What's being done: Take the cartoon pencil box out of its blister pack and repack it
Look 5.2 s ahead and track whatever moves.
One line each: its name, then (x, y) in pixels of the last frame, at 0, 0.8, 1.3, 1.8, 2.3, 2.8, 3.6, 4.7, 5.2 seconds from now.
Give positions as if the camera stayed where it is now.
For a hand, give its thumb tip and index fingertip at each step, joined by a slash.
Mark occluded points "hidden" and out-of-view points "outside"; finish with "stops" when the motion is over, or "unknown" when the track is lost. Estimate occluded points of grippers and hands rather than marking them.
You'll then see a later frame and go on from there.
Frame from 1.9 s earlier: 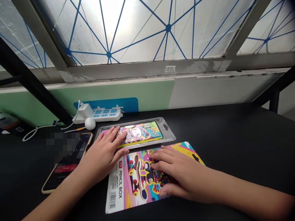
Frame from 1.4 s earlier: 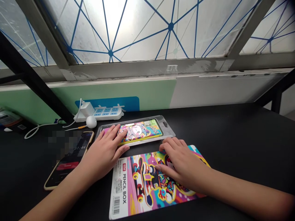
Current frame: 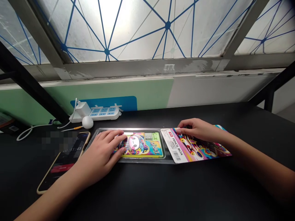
colorful cardboard backing card: (197, 145) (204, 151) (200, 151) (187, 148) (149, 152) (153, 153) (147, 135) (151, 151) (145, 136)
clear plastic blister tray: (131, 145) (133, 149) (139, 153) (139, 154) (146, 155) (152, 156) (146, 144) (150, 150) (146, 148)
green cartoon pencil box: (130, 145) (132, 149) (136, 153) (137, 154) hidden hidden (144, 144) (148, 151) (144, 149)
left hand: (124, 148)/(128, 137) (130, 155)/(132, 140) (109, 134)/(121, 135) (90, 129)/(110, 129) (81, 127)/(104, 126) (112, 134)/(114, 130) (111, 152)/(115, 145) (127, 162)/(135, 138) (123, 155)/(124, 129)
right hand: (175, 132)/(178, 135) (169, 131)/(173, 137) (167, 137)/(172, 139) (163, 142)/(163, 131) (110, 151)/(116, 135) (165, 141)/(165, 131) (176, 147)/(183, 147) (166, 146)/(163, 130) (170, 153)/(170, 132)

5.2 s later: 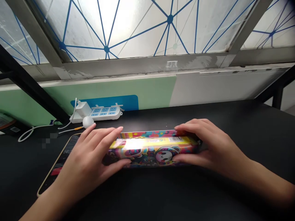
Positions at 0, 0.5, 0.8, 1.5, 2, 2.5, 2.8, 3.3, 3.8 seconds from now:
colorful cardboard backing card: (148, 137) (147, 143) (148, 147) (149, 148) (149, 148) (161, 147) (190, 145) (185, 140) (222, 140)
clear plastic blister tray: (150, 150) (147, 154) (148, 159) hidden hidden hidden (145, 148) (138, 145) (136, 143)
green cartoon pencil box: (147, 151) (146, 154) hidden hidden hidden hidden (142, 149) (136, 146) (135, 142)
left hand: (125, 157)/(126, 130) (128, 164)/(127, 150) (126, 167)/(130, 148) (132, 171)/(130, 136) (132, 171)/(128, 135) unknown
right hand: (175, 155)/(175, 133) (175, 152)/(168, 147) (171, 155)/(162, 147) (159, 181)/(152, 151) (127, 190)/(122, 147) (153, 193)/(137, 145) (188, 176)/(169, 140) (150, 163)/(141, 138) (196, 142)/(174, 131)

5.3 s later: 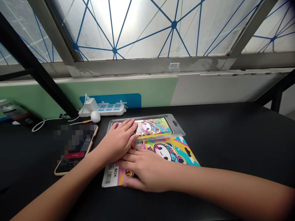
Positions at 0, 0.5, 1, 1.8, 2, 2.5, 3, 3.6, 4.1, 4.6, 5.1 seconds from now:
green cartoon pencil box: (142, 127) (142, 128) (142, 128) (141, 126) (140, 158) (147, 169) (151, 172) (149, 172) (149, 167) (149, 163) (146, 163)
left hand: (136, 134)/(138, 124) (135, 134)/(135, 123) (134, 133)/(133, 121) (123, 133)/(122, 123) (107, 165)/(121, 154) (119, 182)/(115, 152) (119, 182)/(104, 146) (114, 179)/(110, 153) (115, 180)/(116, 160) (116, 172)/(114, 152) (118, 175)/(112, 147)
right hand: (122, 187)/(115, 168) (137, 143)/(139, 146) (154, 135)/(153, 121) (159, 130)/(159, 124) (178, 158)/(171, 149) (176, 190)/(172, 167) (185, 165)/(178, 154) (194, 168)/(177, 150) (183, 166)/(176, 156) (178, 154)/(178, 149) (157, 158)/(156, 148)

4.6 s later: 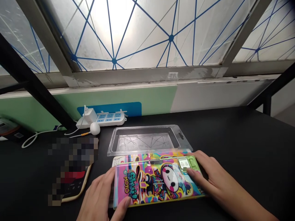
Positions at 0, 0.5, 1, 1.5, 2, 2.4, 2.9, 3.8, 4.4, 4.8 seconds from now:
colorful cardboard backing card: (153, 168) (153, 168) (153, 168) (153, 168) (153, 168) (153, 168) (153, 168) (153, 168) (160, 179) (160, 179)
clear plastic blister tray: (149, 139) (149, 139) (149, 139) (149, 139) (149, 139) (149, 139) (149, 139) (149, 139) (150, 138) (143, 136)
green cartoon pencil box: (157, 181) (155, 182) (158, 184) (158, 195) (161, 185) (162, 183) (164, 182) (148, 138) (147, 138) (141, 136)
left hand: (122, 195)/(118, 170) (124, 199)/(117, 167) (124, 203)/(107, 166) (111, 210)/(122, 171) (120, 200)/(118, 170) (108, 202)/(117, 172) (124, 212)/(109, 168) (131, 153)/(126, 136) (145, 155)/(145, 137) (139, 149)/(137, 136)
right hand: (186, 168)/(184, 161) (166, 175)/(163, 163) (156, 167)/(156, 164) (165, 185)/(163, 180) outside/(188, 176) (206, 195)/(190, 156) (206, 188)/(194, 154) (172, 143)/(166, 133) (175, 215)/(152, 167) (167, 163)/(165, 158)

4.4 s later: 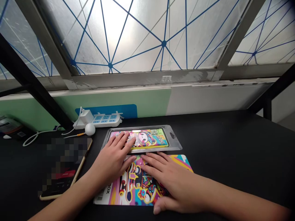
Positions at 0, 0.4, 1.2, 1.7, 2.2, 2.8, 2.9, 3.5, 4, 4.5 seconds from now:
colorful cardboard backing card: (147, 180) (149, 180) (184, 155) (191, 156) (199, 156) (203, 155) (202, 158) (197, 162) (200, 159) (173, 159)
clear plastic blister tray: (141, 139) (134, 137) (133, 149) (132, 152) (130, 155) (129, 154) (131, 155) (136, 161) (143, 160) (145, 161)
green cartoon pencil box: (138, 139) (132, 137) (129, 149) (129, 152) (129, 155) (129, 154) (130, 155) (133, 160) (138, 159) (136, 161)
left hand: (134, 155)/(136, 138) (128, 149)/(128, 137) (125, 151)/(125, 139) (126, 154)/(129, 143) (128, 158)/(130, 147) (127, 159)/(130, 148) (128, 158)/(131, 148) (133, 166)/(139, 154) (86, 132)/(114, 129) (80, 135)/(109, 130)
right hand: (155, 216)/(139, 168) (155, 164)/(154, 159) (173, 134)/(181, 139) (174, 144)/(178, 145) (168, 142)/(173, 144) (171, 141)/(177, 142) (169, 142)/(175, 143) (165, 145)/(171, 146) (177, 154)/(175, 145) (139, 158)/(143, 141)

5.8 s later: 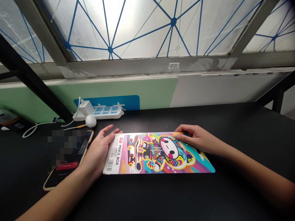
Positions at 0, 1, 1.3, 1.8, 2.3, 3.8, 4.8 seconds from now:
colorful cardboard backing card: (157, 153) (158, 152) (155, 147) (147, 146) (153, 159) (152, 132) (147, 143)
clear plastic blister tray: (153, 155) (155, 154) (154, 148) (147, 144) (152, 152) (155, 140) (146, 146)
green cartoon pencil box: hidden hidden hidden (144, 143) (149, 148) (151, 140) hidden
left hand: (117, 133)/(113, 125) (117, 132)/(117, 129) (111, 127)/(112, 130) (97, 122)/(104, 131) (135, 165)/(136, 139) (126, 146)/(130, 134) (133, 157)/(131, 131)
right hand: (174, 138)/(175, 139) (176, 138)/(180, 136) (181, 136)/(189, 132) (182, 149)/(192, 144) (189, 162)/(166, 142) (180, 143)/(183, 130) (171, 160)/(160, 141)

